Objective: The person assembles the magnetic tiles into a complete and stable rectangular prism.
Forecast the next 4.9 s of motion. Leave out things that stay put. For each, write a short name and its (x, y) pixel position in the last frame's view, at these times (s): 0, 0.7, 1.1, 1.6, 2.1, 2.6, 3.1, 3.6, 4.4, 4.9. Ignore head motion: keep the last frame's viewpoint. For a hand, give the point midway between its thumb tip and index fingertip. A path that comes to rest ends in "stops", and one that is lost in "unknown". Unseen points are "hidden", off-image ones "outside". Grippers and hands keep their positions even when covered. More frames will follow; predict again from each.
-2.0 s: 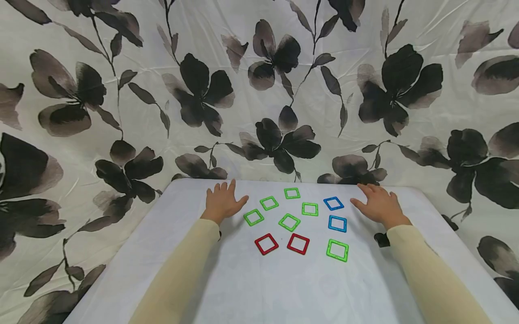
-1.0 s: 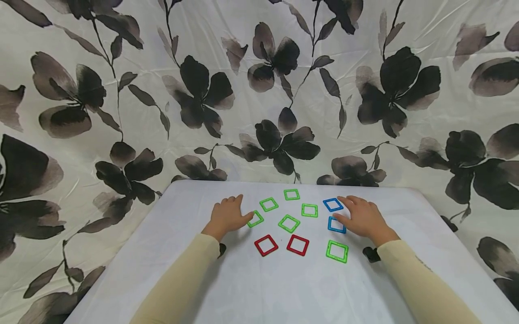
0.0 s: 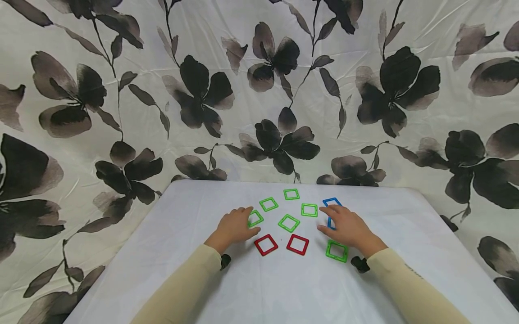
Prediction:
red square magnetic tile: (266, 245) (266, 245) (266, 245) (267, 244) (267, 244) (271, 244) (275, 243) (280, 243) stops
left hand: (248, 217) (256, 231) (258, 236) (259, 245) (260, 246) (265, 244) (271, 243) (276, 244) stops
right hand: (311, 217) (300, 227) (294, 235) (289, 242) stops

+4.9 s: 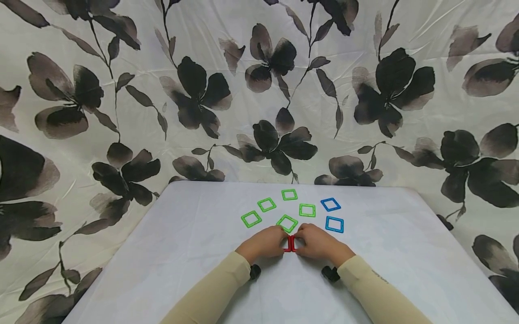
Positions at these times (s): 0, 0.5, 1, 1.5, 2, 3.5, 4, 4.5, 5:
green square magnetic tile: (251, 219) (251, 219) (253, 218) (253, 218) (258, 219) (264, 231) (268, 233) (272, 235) (273, 236)
left hand: (277, 245) (268, 228) (251, 218) (247, 219) (253, 220) (260, 229) (263, 231) (267, 233) (268, 230)

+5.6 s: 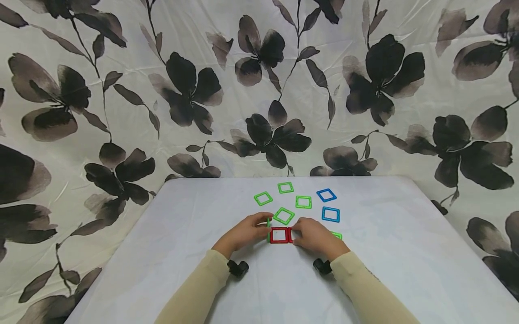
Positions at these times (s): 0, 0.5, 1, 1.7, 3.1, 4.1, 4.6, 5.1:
green square magnetic tile: (337, 238) hidden hidden (329, 240) (330, 232) (315, 231) (301, 232) (294, 235)
right hand: (284, 236) (289, 237) (302, 233) (315, 244) (320, 233) (305, 226) (292, 227) (284, 229)

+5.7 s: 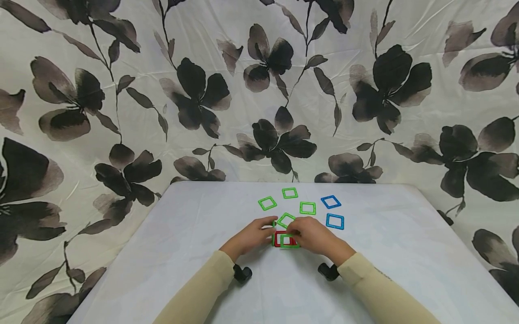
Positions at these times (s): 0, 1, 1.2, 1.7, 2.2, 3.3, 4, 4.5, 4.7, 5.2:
right hand: (280, 235) (275, 234) (275, 234) (275, 234) (274, 234) (307, 222) (322, 223) (324, 227) stops

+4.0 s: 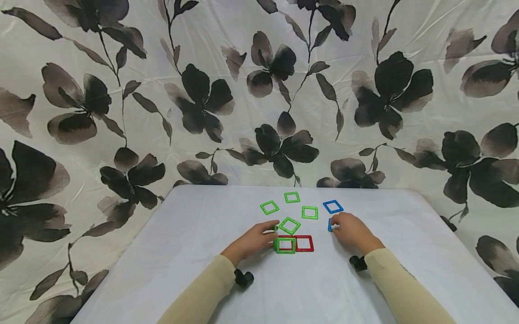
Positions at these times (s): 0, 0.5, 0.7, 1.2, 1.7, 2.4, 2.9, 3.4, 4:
blue square magnetic tile: (336, 225) (336, 225) (336, 226) (335, 227) (334, 228) (333, 228) (327, 229) (318, 232) (311, 242)
right hand: (324, 227) (326, 232) (325, 232) (324, 232) (324, 232) (323, 225) (317, 226) (310, 228) (302, 238)

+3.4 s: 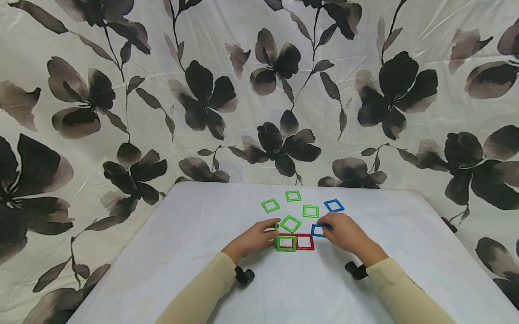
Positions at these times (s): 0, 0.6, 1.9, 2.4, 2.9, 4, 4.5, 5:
blue square magnetic tile: (319, 230) (313, 241) (305, 244) (305, 245) (305, 244) (306, 244) (306, 246) (310, 252)
right hand: (311, 226) (303, 237) (296, 240) (296, 239) (296, 239) (296, 238) (296, 239) (296, 242)

